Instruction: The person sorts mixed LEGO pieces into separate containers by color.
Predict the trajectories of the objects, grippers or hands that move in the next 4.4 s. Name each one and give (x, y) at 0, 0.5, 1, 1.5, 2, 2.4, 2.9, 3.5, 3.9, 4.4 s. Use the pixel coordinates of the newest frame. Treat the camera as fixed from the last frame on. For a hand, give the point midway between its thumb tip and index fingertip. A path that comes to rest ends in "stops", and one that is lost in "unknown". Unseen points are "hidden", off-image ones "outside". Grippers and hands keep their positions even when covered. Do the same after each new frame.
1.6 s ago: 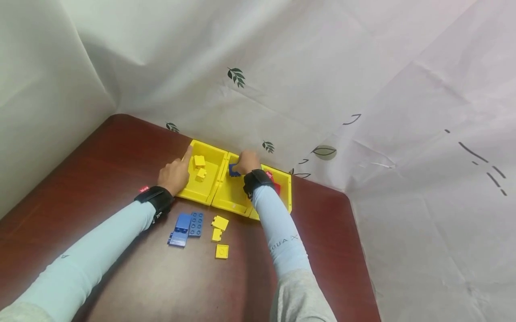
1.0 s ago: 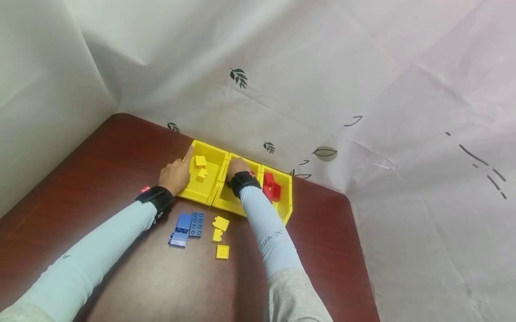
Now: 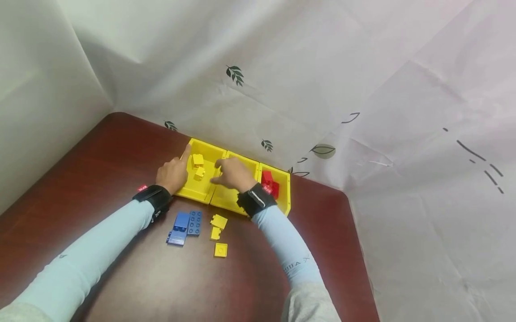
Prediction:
small blue brick: (181, 221) (179, 220) (178, 222) (185, 215) (226, 164) (234, 164) (231, 168) stops
right hand: (212, 175) (175, 224) (172, 226) (178, 219) (221, 165) (232, 166) (230, 168) (229, 166) (209, 175) (192, 227)

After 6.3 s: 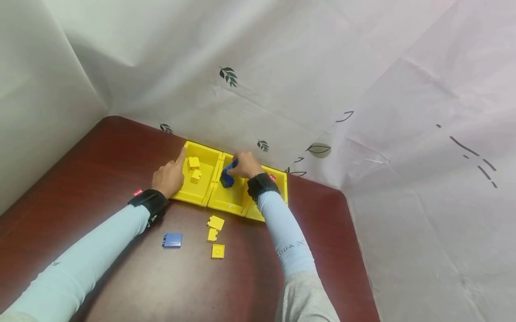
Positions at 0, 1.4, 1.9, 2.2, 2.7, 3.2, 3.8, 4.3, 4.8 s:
small blue brick: (173, 240) (173, 240) (168, 241) (166, 245) (167, 244) (184, 214) (227, 176) (222, 189) (223, 190)
right hand: (230, 167) (202, 173) (161, 245) (160, 249) (160, 249) (176, 217) (222, 180) (219, 194) (220, 194)

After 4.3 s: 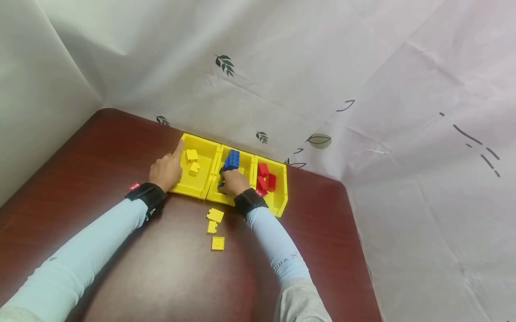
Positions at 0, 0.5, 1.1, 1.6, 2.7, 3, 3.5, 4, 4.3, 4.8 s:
yellow brick: (215, 215) (215, 215) (215, 215) (211, 214) (207, 213) (195, 177) (190, 155) (189, 158) (189, 158) (196, 157)
right hand: (218, 187) (219, 188) (208, 197) (208, 219) (203, 217) (191, 182) (189, 157) stops

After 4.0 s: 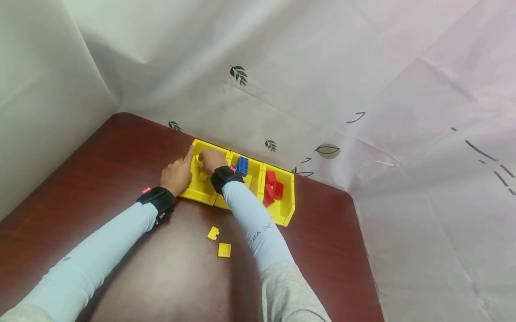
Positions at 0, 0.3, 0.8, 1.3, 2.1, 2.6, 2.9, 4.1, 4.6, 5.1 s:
small yellow brick: (213, 233) (213, 233) (213, 233) (213, 233) (213, 237) (213, 236) (210, 224) hidden hidden (208, 159)
right hand: (199, 162) (198, 163) (200, 162) (202, 224) (209, 240) (209, 240) (207, 228) (201, 159) (200, 158) (217, 234)

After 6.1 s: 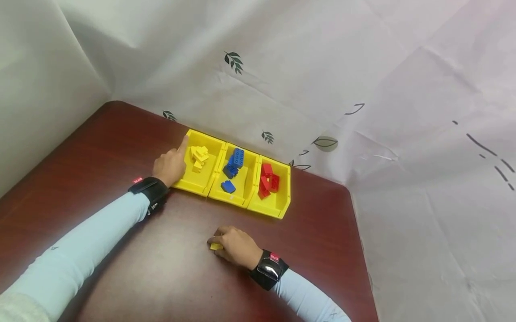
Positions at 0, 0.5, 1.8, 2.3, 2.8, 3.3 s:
square yellow brick: (216, 246) (214, 246) hidden hidden hidden (190, 178)
right hand: (210, 252) (208, 250) (189, 172) (189, 171) (186, 179) (187, 253)

